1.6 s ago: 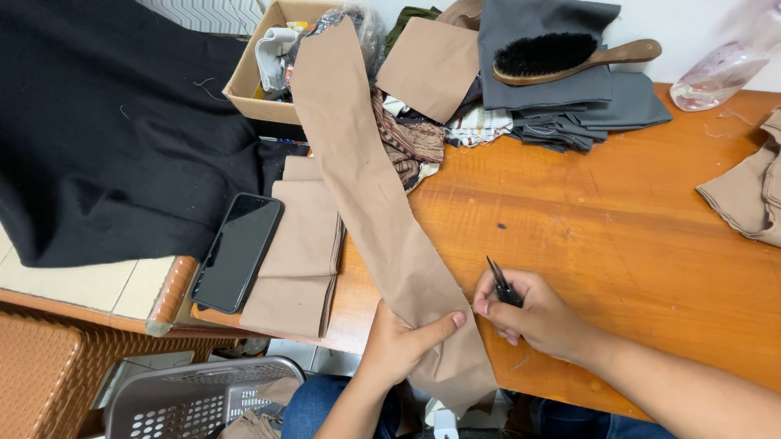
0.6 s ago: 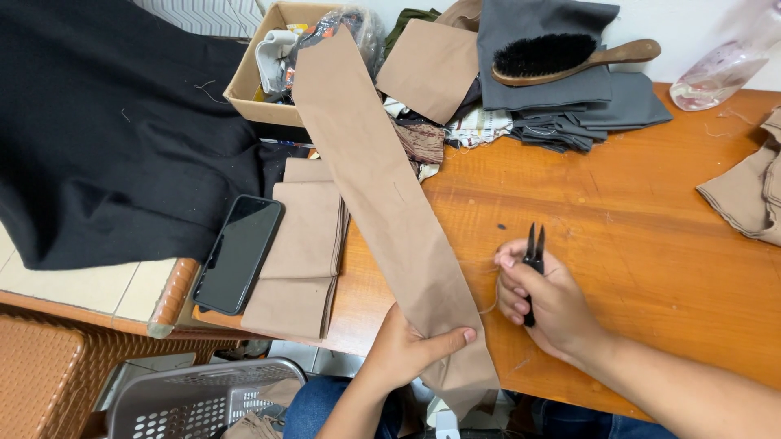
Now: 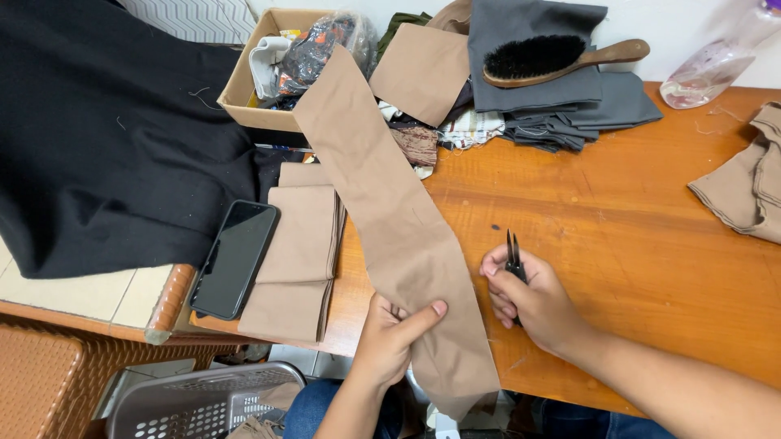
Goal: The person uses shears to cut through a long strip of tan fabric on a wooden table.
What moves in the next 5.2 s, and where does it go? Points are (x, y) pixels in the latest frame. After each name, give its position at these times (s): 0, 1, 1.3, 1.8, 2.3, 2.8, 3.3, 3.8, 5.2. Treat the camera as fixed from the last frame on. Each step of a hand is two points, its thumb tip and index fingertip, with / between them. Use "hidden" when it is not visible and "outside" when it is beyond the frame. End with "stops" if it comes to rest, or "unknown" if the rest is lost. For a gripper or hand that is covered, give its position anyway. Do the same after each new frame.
long tan fabric strip: (400, 229) (401, 230) (401, 230) (404, 229) (399, 244) (398, 243) (400, 246) (433, 243) (439, 284)
small black thread shears: (515, 270) (522, 255) (507, 268) (576, 222) (507, 276) (505, 290) (533, 246) (594, 199) (542, 203)
left hand: (445, 305)/(435, 289) (434, 295)/(436, 270) (436, 296)/(436, 270) (433, 297)/(432, 270) (420, 292)/(399, 256) (417, 287)/(392, 251) (411, 283)/(410, 262) (423, 315)/(444, 287) (488, 341)/(428, 245)
right hand: (486, 269)/(484, 280) (495, 254)/(483, 259) (474, 280)/(477, 289) (553, 208)/(557, 208) (480, 290)/(480, 298) (476, 317)/(486, 324) (507, 250)/(510, 258) (598, 168)/(598, 177) (525, 203)/(540, 211)

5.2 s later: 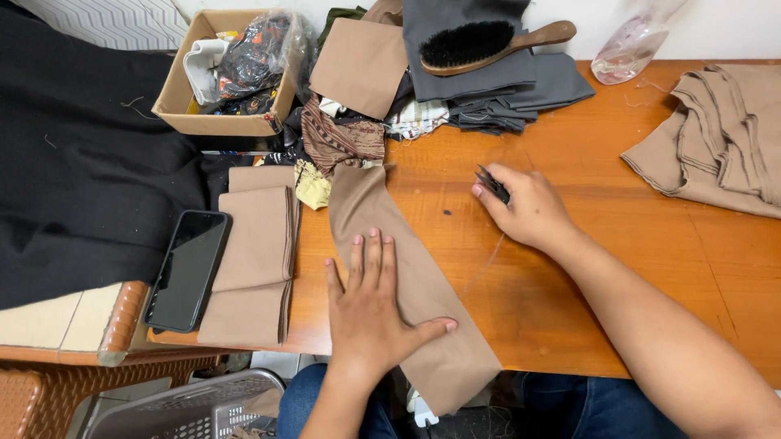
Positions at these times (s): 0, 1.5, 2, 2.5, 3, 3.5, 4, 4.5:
long tan fabric strip: (403, 274) (393, 272) (411, 272) (473, 243) (490, 244) (383, 256) (366, 254) (362, 258)
small black thread shears: (494, 187) (458, 261) (486, 228) (534, 194) (548, 168) (506, 206) (463, 282) (462, 279)
left hand: (456, 325)/(386, 237) (439, 319)/(362, 231) (406, 279)/(344, 268) (466, 347)/(480, 307) (421, 406)/(470, 365) (400, 325)/(435, 262) (399, 288)/(394, 242) (402, 278)/(395, 259)
right hand: (478, 188)/(494, 195) (483, 250)/(468, 257) (465, 221)/(470, 236) (526, 165)/(522, 174) (535, 149)/(534, 157) (479, 199)/(472, 212) (427, 308)/(462, 288) (433, 284)/(455, 293)

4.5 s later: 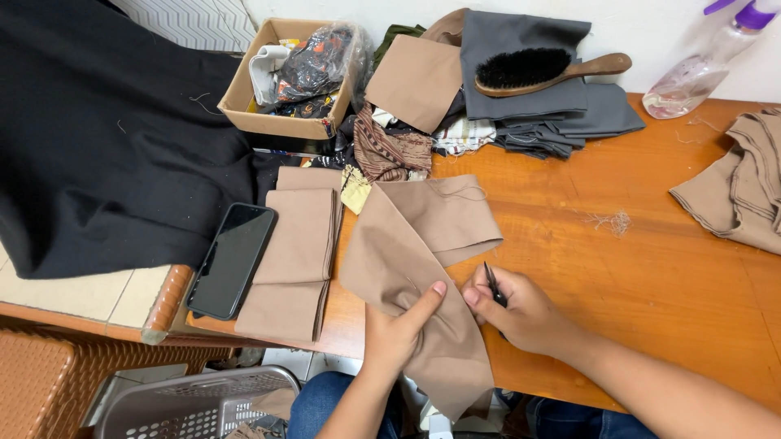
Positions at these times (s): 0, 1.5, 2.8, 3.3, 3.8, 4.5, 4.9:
small black thread shears: (497, 293) (482, 317) (482, 322) stops
left hand: (439, 285)/(432, 267) (452, 296)/(441, 285) (451, 298)/(438, 283) (455, 300)/(442, 280) (456, 299)/(445, 285) (458, 300)/(446, 288) (453, 298)/(441, 283)
right hand: (468, 294)/(488, 306) (472, 296)/(470, 338) (471, 297)/(475, 343) (474, 293)/(473, 336) stops

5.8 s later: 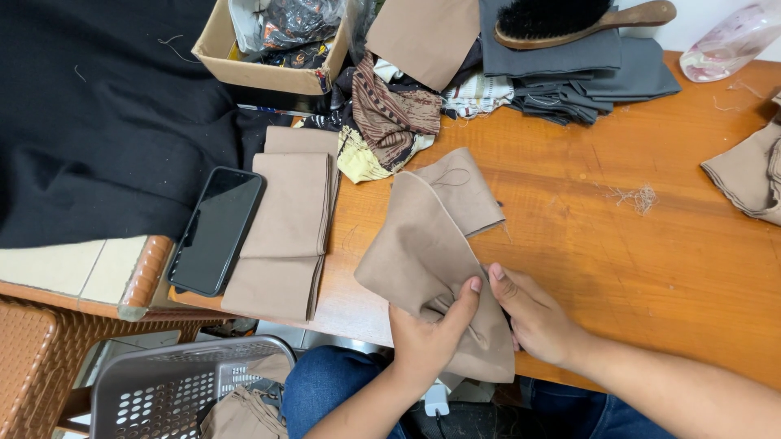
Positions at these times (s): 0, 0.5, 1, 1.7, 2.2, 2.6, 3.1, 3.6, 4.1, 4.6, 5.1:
long tan fabric strip: (421, 250) (422, 250) (421, 249) (428, 249) (434, 250) (434, 251) (434, 251) (436, 250) (437, 249) (428, 252) (410, 247)
small black thread shears: (499, 302) (500, 302) (499, 303) (505, 303) (506, 301) (506, 301) (506, 300) (510, 298) (510, 294) (502, 285) (499, 280)
left hand: (474, 281)/(464, 272) (475, 281)/(465, 276) (472, 279)/(463, 271) (475, 280)/(463, 267) (483, 283)/(473, 269) (485, 284)/(475, 266) (485, 284)/(476, 262) (487, 284)/(476, 264) (484, 281)/(476, 253) (418, 278)/(419, 267) (459, 270)/(453, 239)
right hand: (493, 267)/(480, 312) (494, 266)/(485, 314) (493, 267)/(488, 317) (497, 262)/(487, 314) (500, 258)/(481, 311) (503, 259)/(467, 303) (502, 260)/(476, 308) (505, 255)/(472, 293) (510, 273)/(456, 264) (473, 294)/(492, 303) (474, 291)/(488, 303)

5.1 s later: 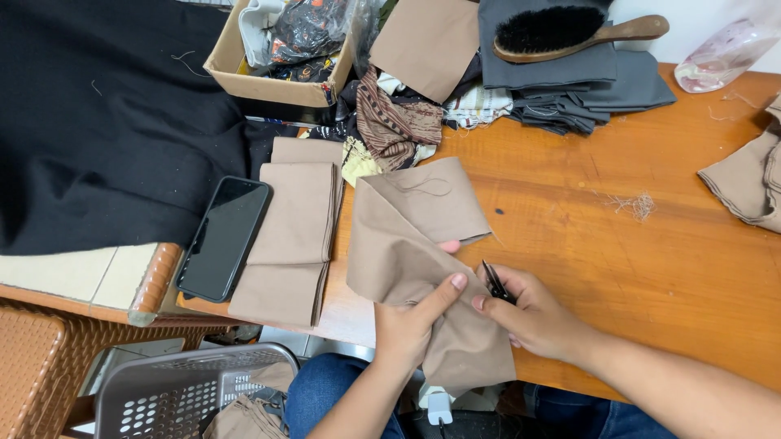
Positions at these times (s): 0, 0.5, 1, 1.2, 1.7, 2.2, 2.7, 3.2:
small black thread shears: (497, 285) (497, 287) (498, 288) (497, 288) (504, 306) (508, 307) stops
left hand: (456, 276)/(450, 246) (465, 285)/(456, 241) (456, 284)/(465, 261) (462, 282)/(457, 266) (466, 284)/(467, 261) (471, 276)/(464, 268) (477, 273)/(470, 270) (479, 275)/(471, 277)
right hand: (472, 297)/(486, 309) (473, 298)/(483, 308) (476, 300)/(467, 298) (474, 300)/(482, 312) (498, 280)/(457, 290) (503, 278)/(491, 320) (500, 274)/(486, 316) (499, 271)/(487, 313)

